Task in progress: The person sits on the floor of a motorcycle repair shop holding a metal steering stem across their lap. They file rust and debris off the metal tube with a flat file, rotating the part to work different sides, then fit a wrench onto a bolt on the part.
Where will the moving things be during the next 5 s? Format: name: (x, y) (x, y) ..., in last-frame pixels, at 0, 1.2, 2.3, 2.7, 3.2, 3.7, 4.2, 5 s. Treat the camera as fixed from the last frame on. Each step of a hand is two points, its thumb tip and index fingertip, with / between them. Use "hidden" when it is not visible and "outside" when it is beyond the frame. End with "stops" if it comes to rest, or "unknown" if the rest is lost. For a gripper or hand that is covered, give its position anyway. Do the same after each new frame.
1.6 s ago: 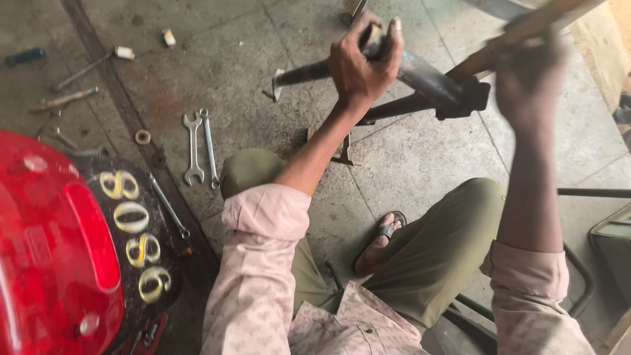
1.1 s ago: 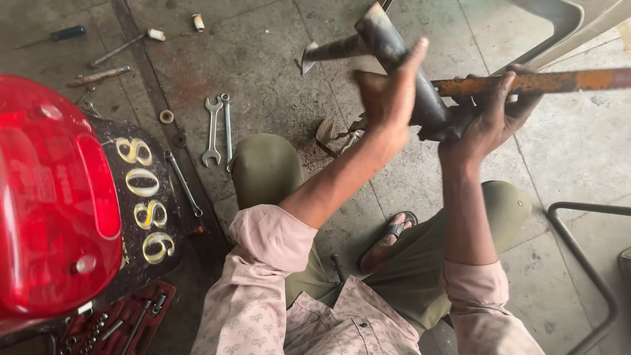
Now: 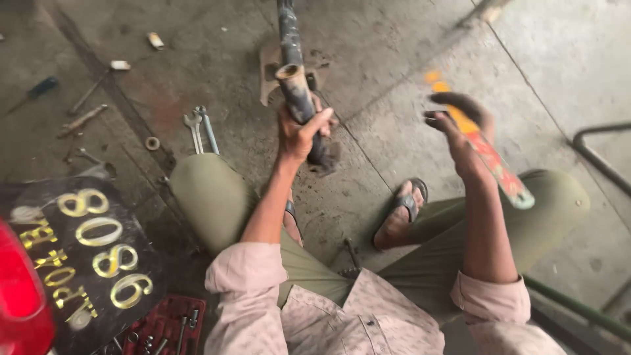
black tubular metal motorcycle part (stem/stand): (299, 101) (339, 109) (353, 106) (350, 108) stops
flat orange and red file blade: (478, 141) (406, 202) (394, 220) (365, 169) (438, 196) (422, 225) (417, 232) (422, 208)
left hand: (324, 105)/(319, 105) (362, 111)/(346, 124) (373, 109)/(358, 118) stops
right hand: (438, 108)/(440, 91) (418, 216)/(405, 190) (389, 234)/(373, 191) (376, 194)/(368, 164) (399, 169)/(372, 145) (364, 181)/(355, 163) (370, 188)/(358, 163) (369, 176)/(351, 160)

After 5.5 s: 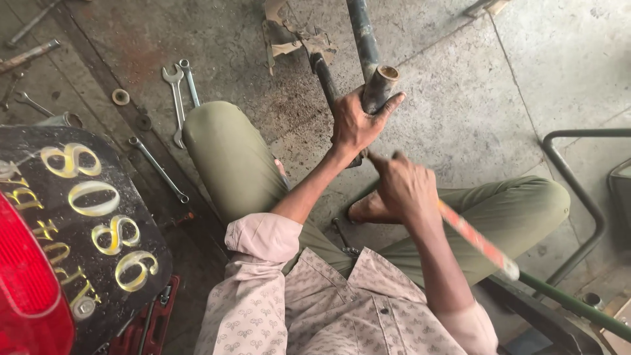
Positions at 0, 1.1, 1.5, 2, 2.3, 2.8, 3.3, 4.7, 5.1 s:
black tubular metal motorcycle part (stem/stand): (377, 96) (361, 81) (347, 74) (334, 66) (312, 61) (312, 58) (308, 61) (298, 65) (296, 65)
flat orange and red file blade: (445, 211) (459, 197) (450, 198) (444, 204) (443, 210) (374, 134) (376, 133) (443, 190) (431, 173)
left hand: (403, 101)/(380, 110) (385, 85)/(365, 97) (372, 72)/(359, 86) (360, 57)/(355, 71) (337, 39)/(334, 51) (336, 35)/(334, 49) (329, 33)/(327, 46) (317, 38)/(318, 52) (316, 39)/(319, 51)
right hand: (389, 167)/(370, 152) (404, 159)/(379, 138) (394, 164)/(373, 140) (401, 134)/(393, 113) (394, 153)/(387, 126) (379, 156)/(377, 128) (379, 150)/(374, 124) (382, 125)/(370, 101) (386, 126)/(380, 116)

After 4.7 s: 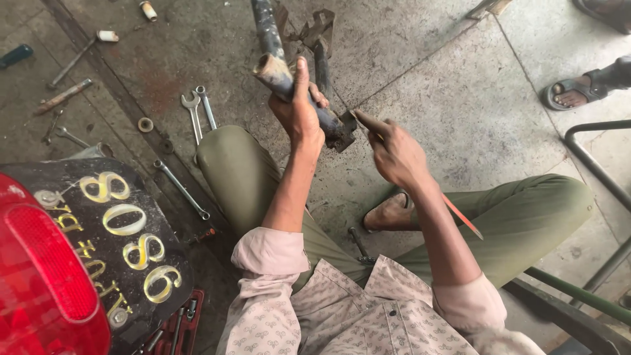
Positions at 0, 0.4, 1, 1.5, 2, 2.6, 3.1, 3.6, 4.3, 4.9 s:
black tubular metal motorcycle part (stem/stand): (286, 87) (284, 87) (308, 87) (311, 84) (328, 83) (332, 86) (335, 81) (344, 77) (309, 75) (307, 76)
flat orange and red file blade: (437, 192) (426, 176) (452, 161) (442, 133) (476, 154) (437, 145) (427, 147) (422, 146) (465, 103) (431, 84)
left hand: (300, 61)/(304, 73) (299, 63)/(305, 72) (332, 72)/(329, 95) (338, 72)/(333, 97) (357, 81)/(345, 96) (360, 85)/(347, 101) (365, 83)/(347, 100) (372, 80)/(354, 96) (307, 3)/(298, 29) (321, 26)/(317, 46)
right hand: (371, 135)/(358, 113) (378, 136)/(371, 126) (381, 148)/(352, 136) (377, 135)/(353, 128) (401, 146)/(372, 134) (384, 162)/(353, 151) (377, 159)/(348, 155) (371, 162)/(339, 157) (401, 108)/(379, 91) (365, 110)/(337, 110)

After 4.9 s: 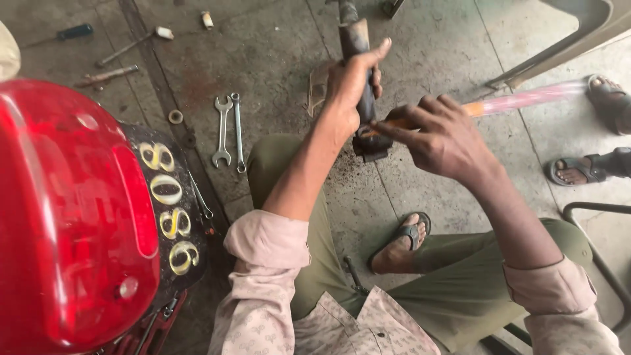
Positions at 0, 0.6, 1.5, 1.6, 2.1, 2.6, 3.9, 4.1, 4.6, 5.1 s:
black tubular metal motorcycle part (stem/stand): (363, 84) (359, 95) (358, 56) (361, 59) (365, 64) (367, 75) (364, 98) (366, 89) (370, 78) (373, 80)
flat orange and red file blade: (476, 108) (455, 113) (482, 132) (486, 128) (517, 140) (472, 169) (501, 154) (503, 142) (508, 156) (507, 141)
left hand: (387, 42)/(377, 60) (384, 42)/(373, 60) (390, 52)/(378, 75) (392, 52)/(380, 75) (395, 57)/(384, 74) (394, 55)/(383, 74) (388, 51)/(378, 62) (394, 57)/(383, 73) (397, 57)/(386, 79) (402, 60)/(389, 83)
right hand: (409, 123)/(384, 118) (421, 127)/(392, 118) (386, 156)/(381, 148) (384, 156)/(378, 147) (428, 133)/(428, 129) (388, 145)/(403, 150) (396, 160)/(420, 161) (399, 146)/(425, 156) (403, 144)/(420, 160) (397, 145)/(423, 154)

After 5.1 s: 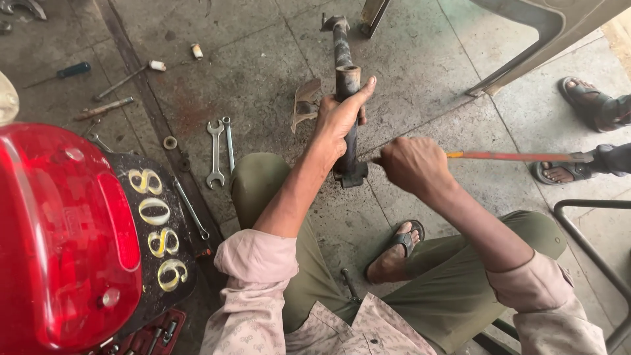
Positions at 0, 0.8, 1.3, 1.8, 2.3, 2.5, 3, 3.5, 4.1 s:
black tubular metal motorcycle part (stem/stand): (348, 104) (385, 105) (396, 102) (403, 104) (386, 99) (377, 96) (360, 100) (365, 95) (375, 94)
flat orange and red file blade: (478, 156) (519, 184) (497, 218) (473, 223) (478, 227) (523, 227) (531, 220) (574, 189) (506, 197)
left hand: (373, 85)/(364, 105) (415, 89)/(399, 108) (423, 92)/(413, 104) (427, 94)/(416, 105) (409, 88)/(402, 103) (398, 81)/(394, 97) (344, 59)/(344, 67) (349, 57)/(348, 65) (361, 58)/(358, 61)
right hand: (376, 163)/(402, 170) (407, 169)/(422, 155) (410, 195)/(398, 187) (398, 190)/(390, 183) (413, 196)/(403, 185) (457, 206)/(426, 183) (519, 191)/(508, 167) (518, 153)/(513, 128) (474, 147)/(457, 136)

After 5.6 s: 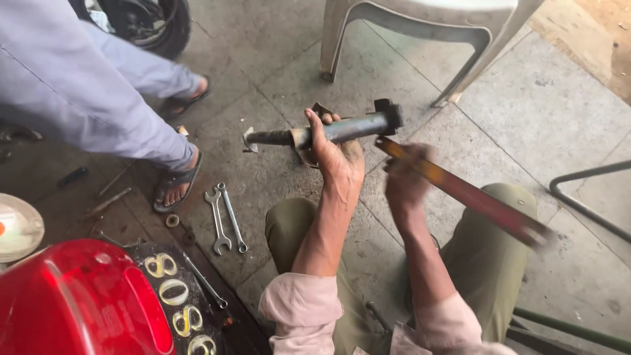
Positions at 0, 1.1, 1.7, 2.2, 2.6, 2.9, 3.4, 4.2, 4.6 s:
black tubular metal motorcycle part (stem/stand): (345, 129) (343, 132) (341, 137) (334, 127) (337, 127) (341, 126) (337, 127) (333, 123) (338, 121)
flat orange and red file blade: (456, 187) (434, 176) (424, 177) (456, 187) (430, 163) (441, 160) (465, 181) (451, 155) (447, 170)
left hand: (308, 108)/(320, 112) (307, 118)/(320, 120) (304, 125)/(321, 126) (303, 114)/(313, 113) (316, 117)/(318, 113) (318, 115)/(321, 110) (317, 112)/(319, 109) (311, 109)/(313, 108) (314, 108)/(319, 103)
right hand: (414, 142)/(408, 148) (404, 146)/(402, 149) (397, 146)/(394, 148) (396, 153)/(401, 152) (391, 140)/(396, 131) (398, 134)/(398, 129) (410, 156)/(426, 148) (406, 131)/(411, 127) (398, 133)/(401, 130)

